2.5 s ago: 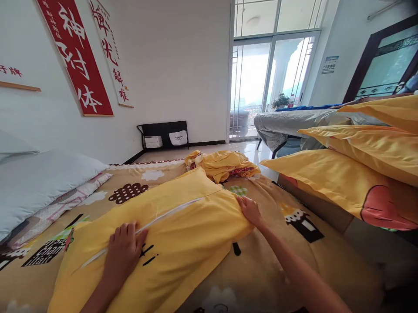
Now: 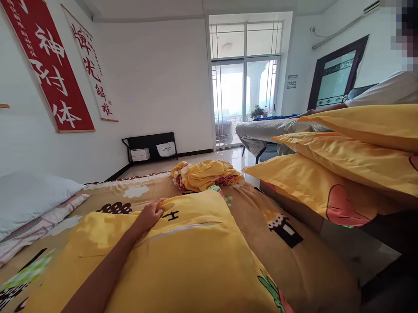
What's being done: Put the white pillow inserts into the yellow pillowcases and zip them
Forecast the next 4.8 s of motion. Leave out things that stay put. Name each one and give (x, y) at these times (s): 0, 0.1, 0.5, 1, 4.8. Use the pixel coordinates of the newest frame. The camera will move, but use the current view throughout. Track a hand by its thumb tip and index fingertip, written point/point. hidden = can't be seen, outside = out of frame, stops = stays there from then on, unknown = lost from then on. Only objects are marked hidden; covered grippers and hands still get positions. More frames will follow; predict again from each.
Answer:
yellow pillowcase with white pillow insert: (167, 256) (166, 260) (167, 269) (162, 268) (154, 249)
left hand: (163, 209)/(169, 201) (164, 211)/(168, 202) (131, 231)/(139, 224) (116, 236)/(120, 231) (197, 229)/(202, 230)

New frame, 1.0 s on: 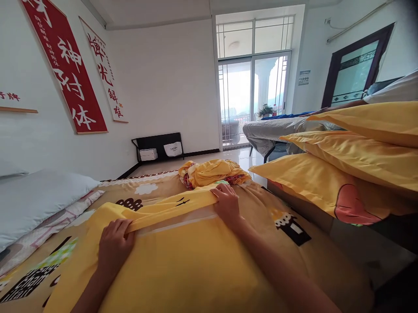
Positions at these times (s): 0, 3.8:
yellow pillowcase with white pillow insert: (173, 256) (165, 240)
left hand: (132, 227)/(135, 223) (205, 224)/(210, 225)

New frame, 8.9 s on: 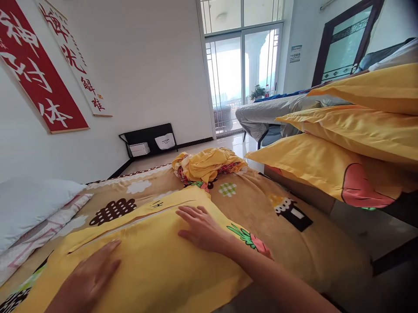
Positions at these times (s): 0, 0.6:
yellow pillowcase with white pillow insert: (150, 256) (148, 271)
left hand: (121, 258)/(122, 242) (133, 245)/(127, 251)
right hand: (181, 230)/(177, 213) (167, 232)/(176, 220)

